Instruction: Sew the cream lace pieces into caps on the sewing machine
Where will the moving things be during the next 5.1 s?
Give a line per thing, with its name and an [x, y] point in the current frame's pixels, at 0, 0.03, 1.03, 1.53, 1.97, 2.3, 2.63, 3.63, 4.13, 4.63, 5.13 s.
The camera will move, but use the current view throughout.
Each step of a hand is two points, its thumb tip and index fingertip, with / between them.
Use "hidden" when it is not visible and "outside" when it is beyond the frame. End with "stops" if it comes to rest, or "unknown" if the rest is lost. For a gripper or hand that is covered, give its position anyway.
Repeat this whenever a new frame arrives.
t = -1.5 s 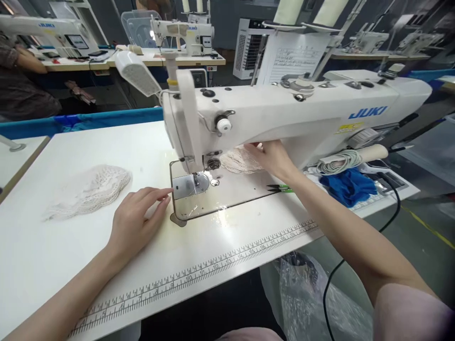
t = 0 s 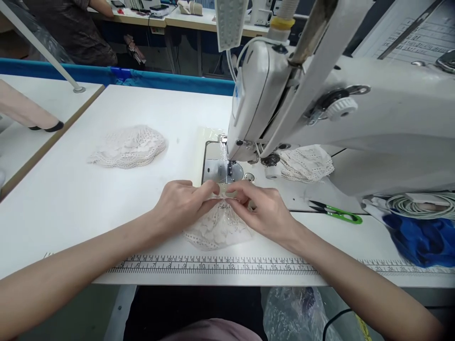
cream lace piece: [219, 225] [219, 225] [219, 228] [219, 228] [230, 231] [235, 219] [233, 214] [237, 204] [236, 199] [231, 190] [234, 187]
left hand: [221, 196]/[213, 194] [220, 196]/[213, 195] [218, 203]/[221, 204] [219, 205]/[229, 203] [224, 204]/[222, 195] [225, 202]/[231, 195] [229, 203]/[234, 187] [234, 202]/[234, 180] [234, 199]/[234, 178] [218, 207]/[216, 210] [223, 194]/[225, 199]
right hand: [232, 198]/[226, 194] [233, 198]/[226, 193] [236, 203]/[227, 203] [234, 221]/[232, 226] [234, 196]/[233, 202] [237, 185]/[233, 187] [242, 187]/[238, 180] [241, 182]/[238, 173] [242, 179]/[239, 169] [251, 205]/[249, 211] [249, 201]/[242, 199]

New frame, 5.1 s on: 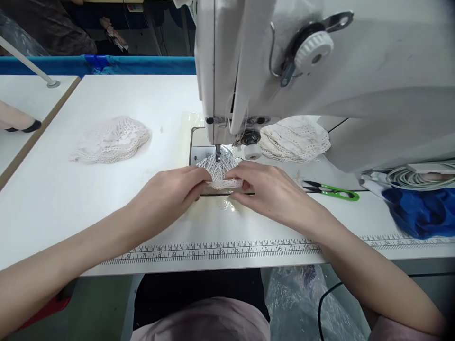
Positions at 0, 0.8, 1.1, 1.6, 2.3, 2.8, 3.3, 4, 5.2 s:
cream lace piece: [220, 173] [222, 174] [219, 175] [220, 167] [219, 163] [220, 160] [222, 158] [218, 160] [216, 154]
left hand: [206, 182]/[211, 187] [216, 187]/[211, 194] [210, 195]/[223, 187] [212, 189]/[222, 179] [213, 174]/[219, 166] [209, 167]/[216, 164] [213, 165]/[219, 170] [214, 185]/[223, 179] [215, 184]/[219, 171]
right hand: [237, 187]/[229, 185] [241, 183]/[232, 191] [235, 187]/[232, 194] [237, 181]/[231, 186] [228, 172]/[225, 167] [232, 160]/[229, 166] [233, 159]/[229, 163] [230, 177]/[224, 182] [231, 174]/[223, 169]

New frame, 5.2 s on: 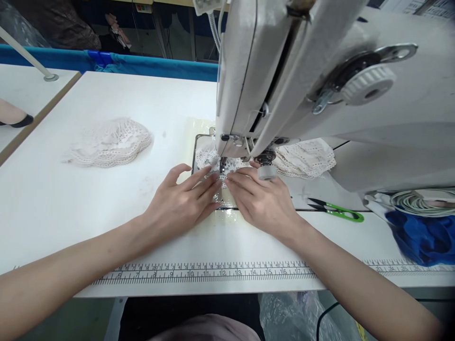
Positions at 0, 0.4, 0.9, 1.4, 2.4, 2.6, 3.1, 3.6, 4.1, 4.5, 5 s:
cream lace piece: [220, 165] [220, 163] [216, 158] [215, 155] [215, 182] [217, 186] [223, 196] [224, 196] [223, 189] [221, 185] [222, 190]
left hand: [219, 198]/[223, 183] [220, 194]/[224, 181] [221, 190]/[223, 174] [221, 190]/[222, 174] [208, 181]/[210, 177] [209, 182]/[217, 179] [219, 199]/[223, 181] [218, 200]/[223, 180] [221, 204]/[223, 179] [213, 198]/[218, 194] [211, 199]/[223, 189]
right hand: [235, 187]/[227, 181] [232, 189]/[227, 180] [230, 185]/[228, 175] [230, 185]/[227, 174] [239, 188]/[223, 187] [239, 189]/[223, 192] [235, 185]/[229, 174] [231, 186]/[230, 179] [231, 187]/[228, 176] [228, 201]/[229, 187] [237, 194]/[227, 195]

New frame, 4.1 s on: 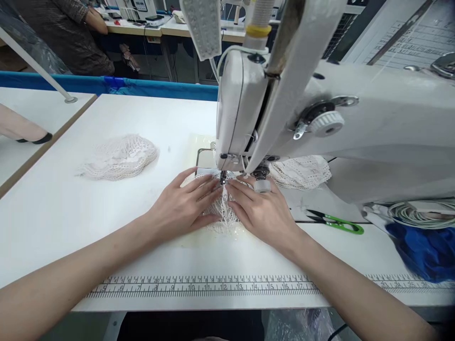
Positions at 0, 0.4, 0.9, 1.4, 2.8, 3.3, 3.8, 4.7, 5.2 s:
cream lace piece: [225, 201] [223, 197] [223, 201] [222, 194] [220, 178] [218, 173] [216, 166] [214, 227] [218, 228]
left hand: [222, 215]/[225, 191] [215, 209]/[220, 205] [213, 210]/[225, 200] [213, 203]/[225, 192] [218, 211]/[224, 198] [219, 207]/[222, 192] [221, 200]/[222, 182] [209, 200]/[201, 189] [212, 192]/[208, 194]
right hand: [233, 198]/[230, 188] [229, 212]/[230, 199] [238, 206]/[228, 207] [235, 200]/[227, 201] [234, 203]/[226, 198] [229, 200]/[226, 193] [231, 196]/[230, 186] [243, 211]/[234, 227] [232, 208]/[221, 211]

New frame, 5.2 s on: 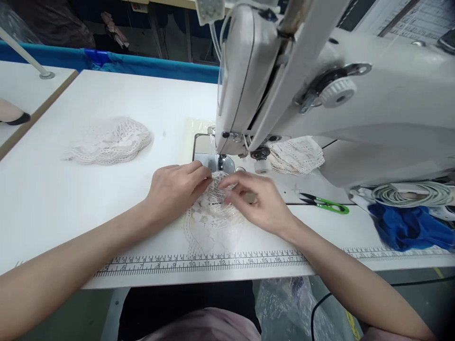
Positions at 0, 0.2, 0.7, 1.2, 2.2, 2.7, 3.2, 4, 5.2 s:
cream lace piece: [216, 210] [219, 209] [223, 207] [221, 215] [257, 272] [240, 213] [236, 202] [237, 197] [235, 169]
left hand: [210, 176]/[206, 179] [208, 180]/[207, 183] [214, 188]/[209, 191] [206, 187]/[209, 192] [232, 239]/[226, 246] [216, 197]/[223, 195] [217, 192]/[223, 182] [220, 195]/[222, 181] [223, 172]/[223, 173]
right hand: [230, 191]/[220, 194] [221, 195]/[236, 211] [227, 189]/[224, 191] [233, 195]/[223, 192] [242, 233]/[245, 242] [227, 180]/[224, 182] [228, 180]/[229, 169] [232, 176]/[231, 171] [238, 181]/[231, 176]

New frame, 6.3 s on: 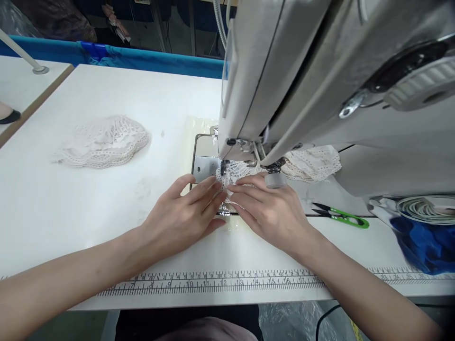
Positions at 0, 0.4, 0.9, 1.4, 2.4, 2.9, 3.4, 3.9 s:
cream lace piece: [236, 176] [236, 175] [238, 175] [238, 177] [234, 181] [236, 191] [212, 187] [201, 157]
left hand: [224, 214]/[227, 192] [225, 204]/[228, 183] [224, 203]/[223, 186] [224, 198]/[222, 185] [220, 188]/[223, 179] [227, 206]/[221, 196] [186, 169]/[201, 164] [219, 188]/[226, 178]
right hand: [238, 197]/[232, 198] [240, 189]/[231, 184] [229, 198]/[227, 184] [228, 197]/[227, 181] [229, 193]/[226, 175] [253, 178]/[236, 170] [261, 185]/[235, 183] [239, 198]/[223, 194]

